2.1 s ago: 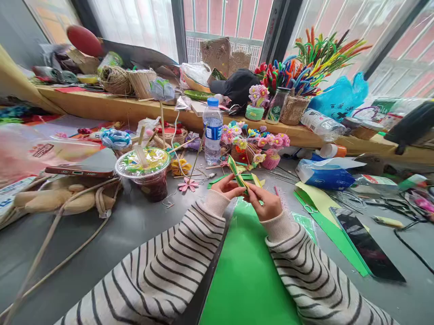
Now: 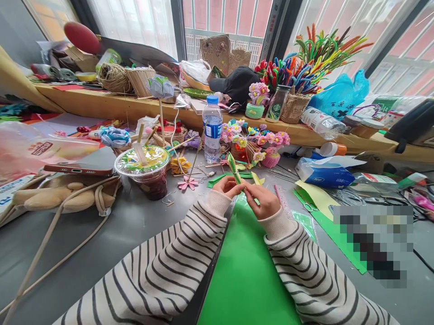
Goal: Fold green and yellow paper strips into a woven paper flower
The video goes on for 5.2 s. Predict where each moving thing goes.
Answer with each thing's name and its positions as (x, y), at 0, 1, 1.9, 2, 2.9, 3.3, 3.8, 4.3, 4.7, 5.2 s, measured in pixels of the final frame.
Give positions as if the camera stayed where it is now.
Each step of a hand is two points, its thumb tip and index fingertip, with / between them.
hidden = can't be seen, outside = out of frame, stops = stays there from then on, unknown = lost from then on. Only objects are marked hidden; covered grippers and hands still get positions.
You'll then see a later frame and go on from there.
green and yellow folded paper bundle: (235, 172) (256, 182) (253, 189) (253, 188) (254, 180) (249, 185) (248, 185) (248, 185) stops
left hand: (245, 185)/(240, 182) (256, 198)/(248, 196) (244, 190)/(244, 193) (243, 191)/(244, 192) (241, 184)/(243, 181) (249, 192)/(249, 184) (244, 188)/(244, 184) (244, 189)/(244, 184) (244, 190)/(246, 183) (242, 187)/(242, 185)
right hand: (247, 193)/(240, 181) (261, 180)/(250, 176) (254, 192)/(253, 187) (255, 192)/(253, 187) (259, 184)/(259, 174) (254, 188)/(251, 183) (255, 184)/(251, 190) (255, 182)/(250, 189) (264, 176)/(259, 184) (262, 176)/(255, 183)

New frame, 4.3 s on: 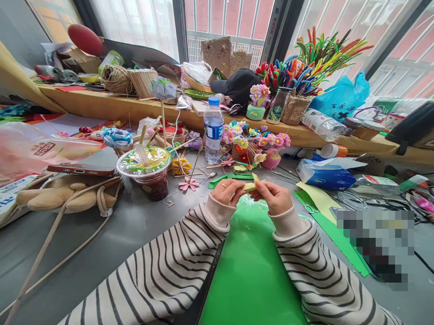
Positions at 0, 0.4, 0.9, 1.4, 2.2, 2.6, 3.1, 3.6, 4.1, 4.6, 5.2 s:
green and yellow folded paper bundle: (250, 186) (251, 185) (252, 184) (252, 184) (249, 186) (247, 187) (245, 183) (238, 185) (246, 192) (246, 187) (246, 186)
left hand: (245, 190)/(245, 186) (245, 192)/(247, 184) (243, 189)/(243, 186) (244, 190)/(244, 187) (247, 191)/(244, 185) (244, 190)/(241, 187) (241, 183)/(237, 181) (234, 177)/(230, 175) (249, 192)/(247, 184) (243, 190)/(248, 182) (245, 191)/(246, 184)
right hand: (256, 183)/(251, 190) (265, 178)/(260, 185) (263, 178)/(256, 184) (263, 179)/(255, 188) (263, 180)/(253, 185) (259, 182)/(253, 180) (258, 186)/(256, 178) (250, 194)/(248, 190) (251, 191)/(245, 186) (250, 192)/(242, 183) (257, 184)/(254, 183)

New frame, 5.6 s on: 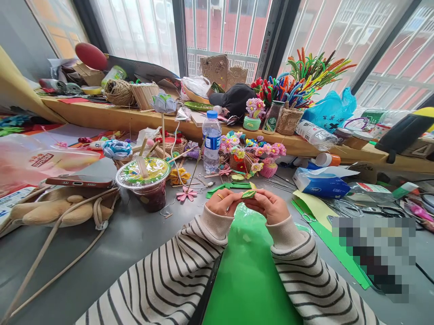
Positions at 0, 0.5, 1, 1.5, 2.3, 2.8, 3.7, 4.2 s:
right hand: (255, 193)/(251, 193) (249, 200)/(243, 193) (248, 199)/(243, 192) (246, 200)/(242, 194) (247, 197)/(243, 196) (247, 195)/(242, 195) (249, 195)/(243, 194) (250, 194)/(246, 192)

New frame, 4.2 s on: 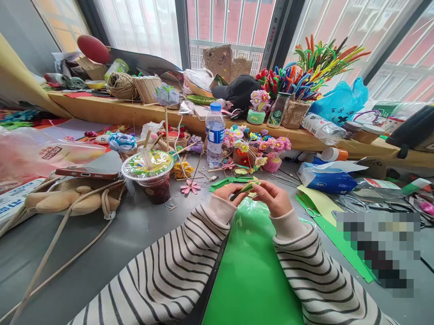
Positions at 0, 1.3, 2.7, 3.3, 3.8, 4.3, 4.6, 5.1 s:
green and yellow folded paper bundle: (248, 187) (256, 187) (256, 190) (263, 211) (251, 188) (263, 192) (266, 203) (263, 204)
left hand: (248, 193)/(248, 188) (243, 191)/(247, 186) (248, 193)/(248, 191) (258, 209)/(249, 208) (245, 188)/(240, 190) (252, 197)/(246, 196) (254, 204)/(249, 204) (256, 203)/(248, 203)
right hand: (254, 187)/(250, 185) (249, 191)/(246, 193) (252, 197)/(251, 196) (262, 200)/(257, 199) (250, 204)/(256, 203) (262, 189)/(265, 193) (265, 185)/(266, 186) (267, 184)/(265, 179)

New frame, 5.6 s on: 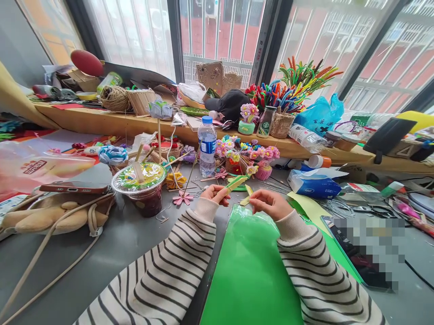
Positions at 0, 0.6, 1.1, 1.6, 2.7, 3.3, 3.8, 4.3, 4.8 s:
green and yellow folded paper bundle: (237, 182) (256, 210) (237, 186) (253, 206) (246, 191) (258, 210) (253, 218) (240, 186) (260, 212)
left hand: (230, 189)/(226, 190) (242, 211)/(237, 211) (229, 191)/(225, 194) (240, 208)/(234, 204) (240, 198)/(231, 198) (248, 212)/(239, 211) (249, 220)/(240, 218) (235, 194)/(229, 198) (250, 218)/(241, 215)
right hand: (250, 202)/(250, 205) (260, 211)/(262, 212) (270, 192)/(268, 187) (273, 190)/(272, 187) (256, 192)/(250, 192) (258, 199)/(254, 206) (249, 201)/(248, 209) (255, 192)/(250, 197) (262, 188)/(259, 195)

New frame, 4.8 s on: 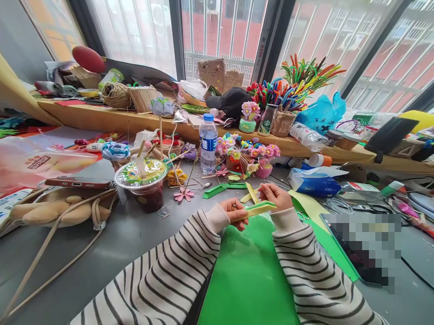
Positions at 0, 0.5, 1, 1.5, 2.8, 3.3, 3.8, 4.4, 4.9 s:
green and yellow folded paper bundle: (260, 208) (247, 192) (243, 204) (240, 195) (243, 195) (226, 185) (237, 194) stops
left hand: (250, 213)/(242, 211) (245, 199)/(235, 199) (248, 205)/(249, 210) (246, 198)/(247, 203) (244, 200)/(243, 206) (229, 189)/(231, 195) (247, 205)/(239, 202) (247, 202)/(238, 200) (248, 210)/(251, 203)
right hand: (262, 185)/(259, 192) (251, 196)/(251, 192) (246, 199)/(248, 202) (245, 196)/(247, 202) (246, 197)/(248, 205) (250, 192)/(245, 199) (247, 194)/(247, 201) (246, 195)/(241, 199) (254, 191)/(250, 194)

